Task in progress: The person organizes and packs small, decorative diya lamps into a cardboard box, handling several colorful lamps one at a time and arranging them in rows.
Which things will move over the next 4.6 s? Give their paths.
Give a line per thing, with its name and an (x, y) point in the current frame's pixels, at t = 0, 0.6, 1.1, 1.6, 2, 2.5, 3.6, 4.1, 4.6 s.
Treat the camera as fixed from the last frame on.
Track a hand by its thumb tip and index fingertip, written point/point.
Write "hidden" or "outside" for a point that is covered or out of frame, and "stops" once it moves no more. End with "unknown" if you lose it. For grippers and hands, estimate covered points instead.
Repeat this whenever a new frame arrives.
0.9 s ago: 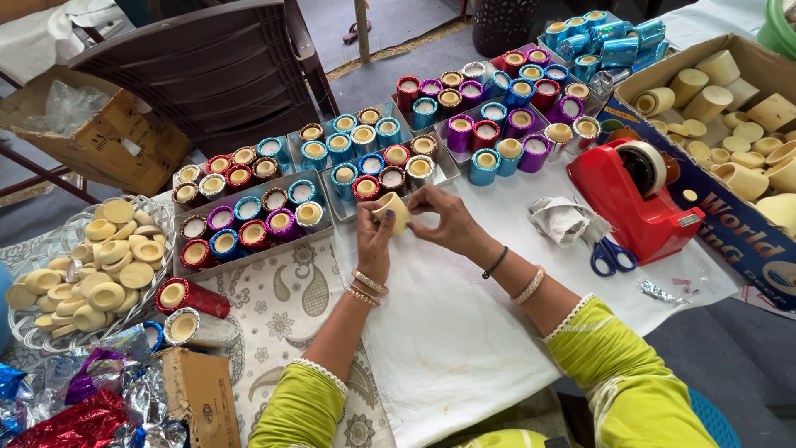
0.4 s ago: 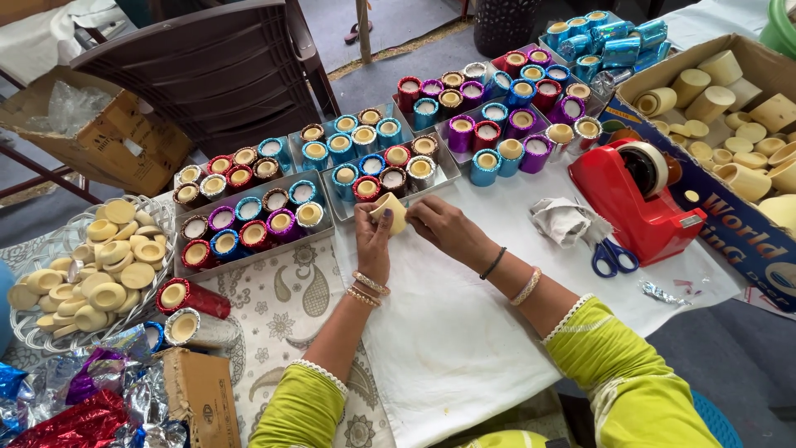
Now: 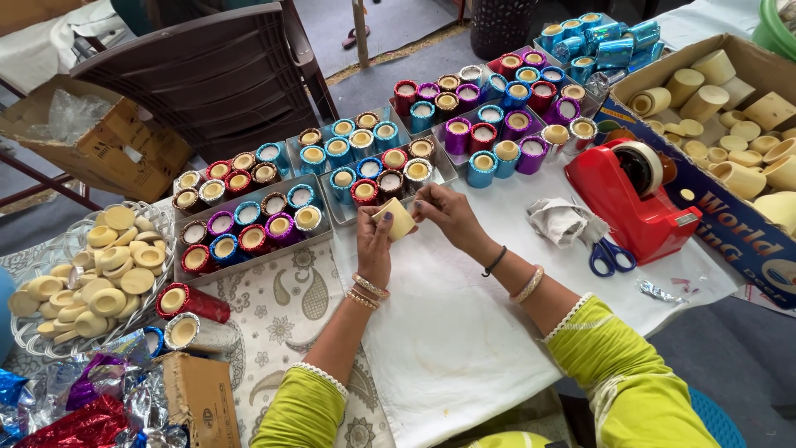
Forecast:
cream cylindrical diya cup: (396, 219) (392, 217) (400, 221) (401, 224) (401, 223) (407, 226) (417, 234) stops
left hand: (385, 214)/(383, 212) (393, 216)/(384, 215) (397, 219)/(387, 217) (390, 219)/(391, 212) (393, 217)/(390, 213) (411, 226)/(397, 214) (425, 232)/(418, 217) (430, 232)/(419, 220) (418, 221)/(414, 216)
right hand: (420, 202)/(421, 202) (407, 223)/(410, 216) (417, 212)/(423, 206) (432, 188)/(419, 202) (421, 206)/(423, 203) (496, 175)/(492, 169) (447, 200)/(448, 202) (424, 225)/(439, 215) (427, 228)/(424, 215)

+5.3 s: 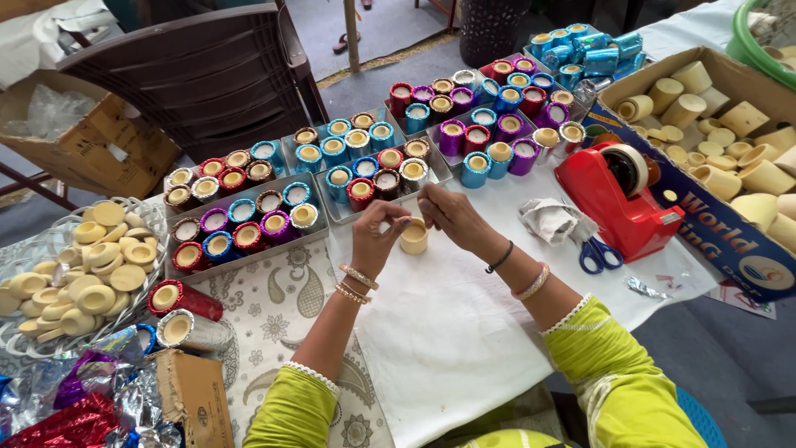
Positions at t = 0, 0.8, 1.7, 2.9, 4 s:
cream cylindrical diya cup: (413, 236) (416, 224) (399, 226) hidden (406, 217)
crumpled white cloth: (551, 220) (551, 220) (379, 216) (389, 221) (427, 222)
left hand: (410, 220)/(407, 215) (418, 238)/(412, 209) (420, 235)/(404, 202) (419, 236)/(392, 184) (425, 228)/(408, 193)
right hand: (420, 202)/(424, 208) (608, 208)/(610, 219) (406, 220)/(397, 213) (405, 218)/(398, 209) (416, 198)/(413, 212)

